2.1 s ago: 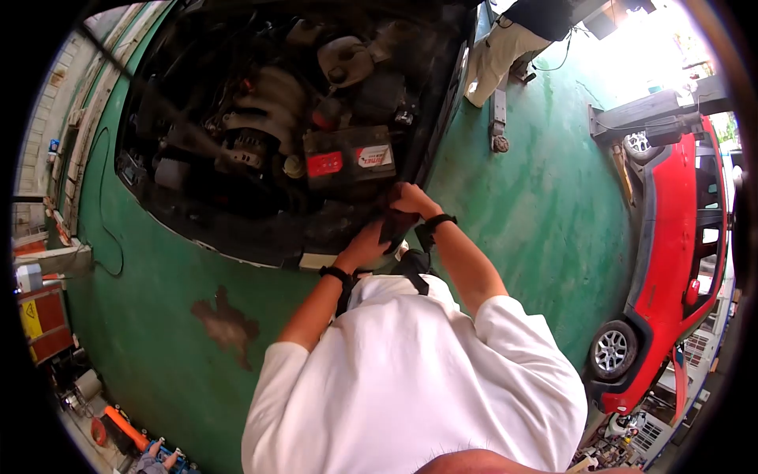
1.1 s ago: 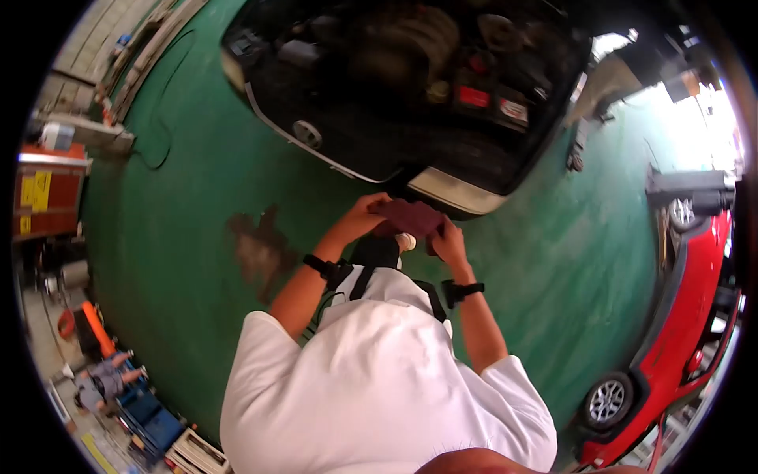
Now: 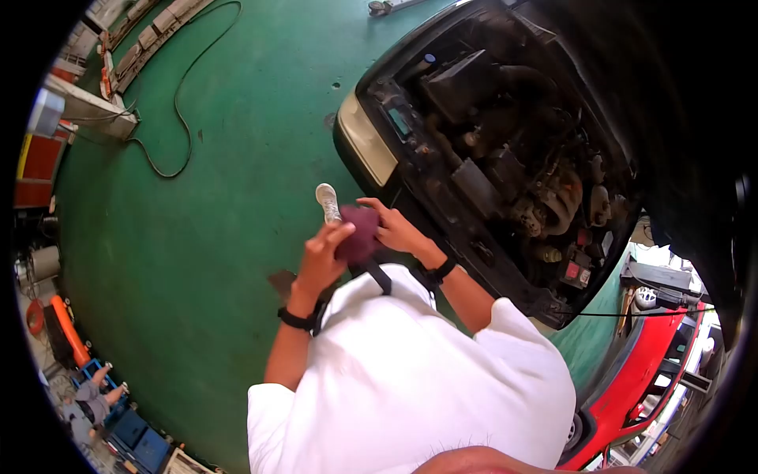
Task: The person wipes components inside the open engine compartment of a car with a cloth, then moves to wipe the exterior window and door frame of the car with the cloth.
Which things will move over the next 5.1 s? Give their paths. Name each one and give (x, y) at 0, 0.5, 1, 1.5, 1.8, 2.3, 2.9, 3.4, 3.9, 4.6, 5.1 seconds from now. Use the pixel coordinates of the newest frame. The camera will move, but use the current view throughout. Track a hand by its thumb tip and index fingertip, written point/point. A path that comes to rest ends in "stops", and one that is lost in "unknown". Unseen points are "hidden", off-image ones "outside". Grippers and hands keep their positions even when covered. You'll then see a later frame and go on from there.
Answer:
maroon cloth: (358, 233) (250, 46) outside outside outside outside (415, 5) outside outside outside outside
left hand: (345, 248)/(349, 227) (239, 66)/(241, 50) outside outside outside outside outside outside outside outside outside
right hand: (368, 229)/(361, 212) (262, 42)/(260, 27) outside outside outside outside (422, 4)/(430, 14) outside outside/(481, 5) outside/(483, 4) outside

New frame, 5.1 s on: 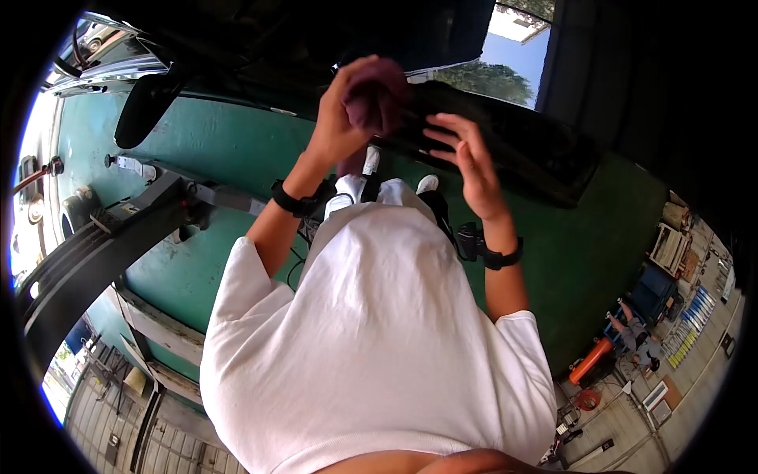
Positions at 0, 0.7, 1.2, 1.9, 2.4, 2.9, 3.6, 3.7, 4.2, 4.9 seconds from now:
maroon cloth: (375, 98) (358, 65) (461, 59) (469, 57) (402, 49) (382, 87) (410, 133) (382, 132) (287, 56) (304, 68)
left hand: (382, 109)/(379, 65) (348, 60)/(337, 45) (454, 76)/(457, 51) (449, 79)/(451, 40) (389, 66)/(383, 41) (380, 108)/(370, 81) (410, 173)/(402, 148) (384, 174)/(372, 150) (251, 76)/(242, 97) (245, 48)/(208, 19)
right hand: (462, 141)/(442, 117) (548, 104)/(534, 116) (544, 103)/(536, 110) (539, 130)/(515, 140) (463, 160)/(458, 151) (435, 167)/(447, 120) (406, 155)/(415, 113) (378, 143)/(385, 113) (277, 57)/(297, 50) (293, 56)/(308, 50)

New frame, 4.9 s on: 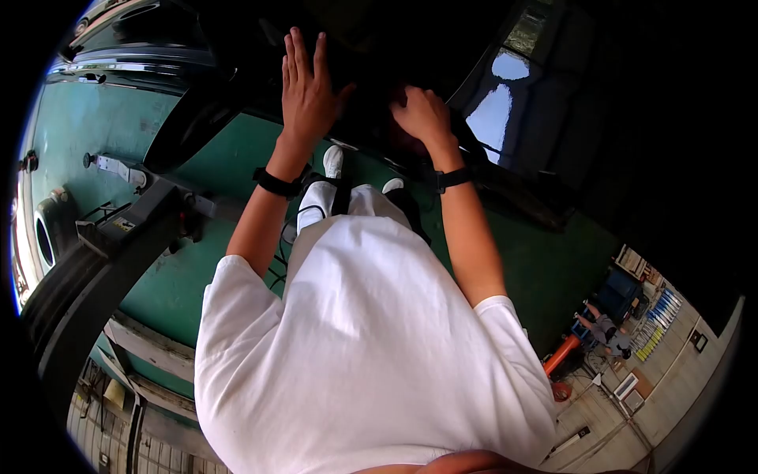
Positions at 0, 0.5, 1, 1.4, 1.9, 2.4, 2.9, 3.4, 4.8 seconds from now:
maroon cloth: (403, 118) (457, 69) (463, 70) (447, 82) (438, 91) (433, 88) (424, 97) (420, 135) (494, 191)
right hand: (395, 103)/(405, 98) (460, 47)/(464, 35) (463, 49)/(457, 42) (444, 62)/(439, 58) (435, 67)/(430, 50) (437, 67)/(434, 51) (429, 76)/(427, 59) (418, 161)/(417, 132) (489, 192)/(502, 187)

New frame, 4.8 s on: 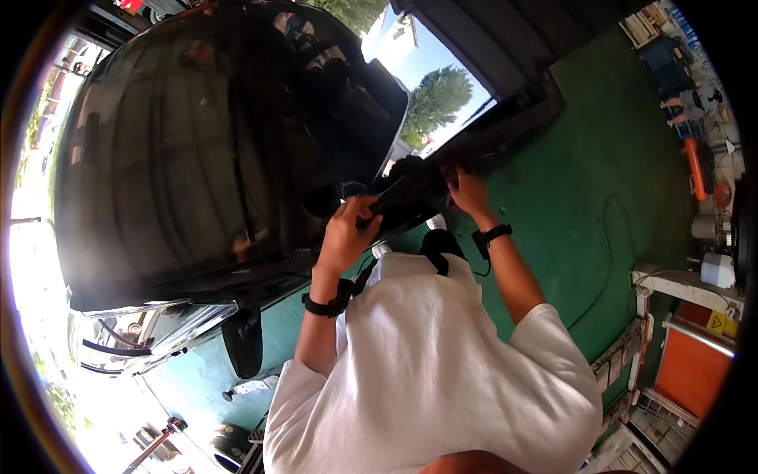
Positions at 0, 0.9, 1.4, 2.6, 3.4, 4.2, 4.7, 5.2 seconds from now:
maroon cloth: (451, 174) (468, 184) (490, 163) (469, 176) (474, 164) (467, 166) (479, 159) (473, 165)
left hand: (379, 220)/(374, 201) (395, 206)/(384, 197) (385, 194)/(360, 154) stops
right hand: (448, 180)/(453, 164) (457, 172)/(458, 163) (481, 155)/(483, 140) (455, 158)/(460, 157) (456, 146)/(467, 143) (455, 149)/(463, 143) (471, 142)/(481, 140) (468, 149)/(479, 143)

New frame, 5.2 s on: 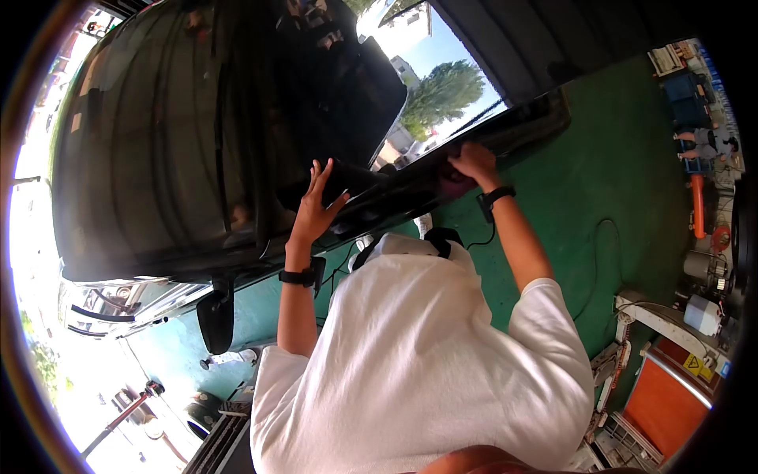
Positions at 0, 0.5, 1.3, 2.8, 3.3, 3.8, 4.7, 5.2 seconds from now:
maroon cloth: (454, 175) (451, 176) (476, 157) (410, 179) (458, 159) (497, 144) (480, 147) (544, 109)
left hand: (347, 197)/(331, 160) (351, 194)/(334, 158) (361, 208)/(329, 156) (355, 191)/(329, 160) (359, 194)/(331, 161) (352, 194)/(324, 160) (439, 175)/(409, 169) (438, 181)/(408, 172)
right hand: (450, 158)/(464, 154) (447, 160)/(461, 156) (466, 147)/(471, 139) (401, 171)/(403, 168) (450, 148)/(451, 141) (501, 144)/(494, 135) (481, 150)/(479, 148) (546, 109)/(540, 103)

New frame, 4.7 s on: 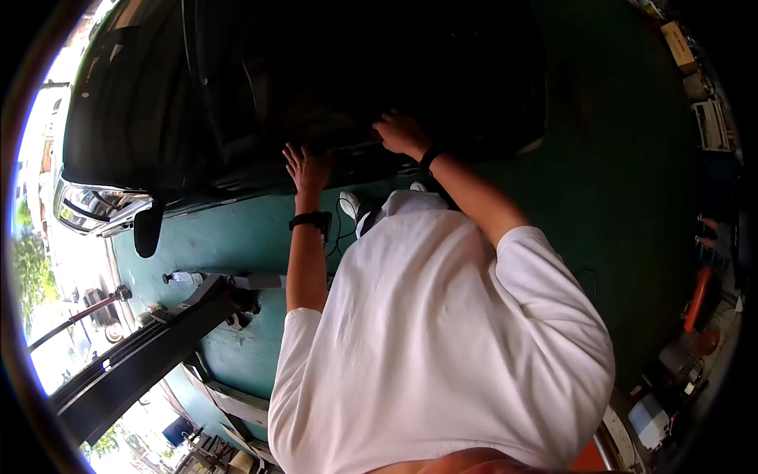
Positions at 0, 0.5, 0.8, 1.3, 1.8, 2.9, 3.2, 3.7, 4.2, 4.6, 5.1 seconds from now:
maroon cloth: (383, 132) (495, 107) (438, 126) (472, 123) (443, 117) (403, 125) (435, 118) (456, 122) (371, 135) (450, 127) (484, 95)
left hand: (329, 153)/(303, 142) (330, 158)/(304, 144) (327, 159)/(304, 144) (327, 160)/(305, 144) (325, 163)/(308, 147) (327, 158)/(310, 145) (327, 158)/(310, 145) (327, 155)/(279, 166) (320, 167)/(300, 161) (405, 151)/(382, 139) (462, 150)/(441, 134)
right hand: (382, 136)/(382, 132) (497, 107)/(494, 99) (441, 128)/(435, 121) (476, 121)/(473, 114) (440, 123)/(439, 108) (406, 129)/(399, 111) (431, 120)/(427, 104) (453, 123)/(454, 110) (371, 144)/(373, 120) (448, 127)/(435, 109) (475, 81)/(471, 79)

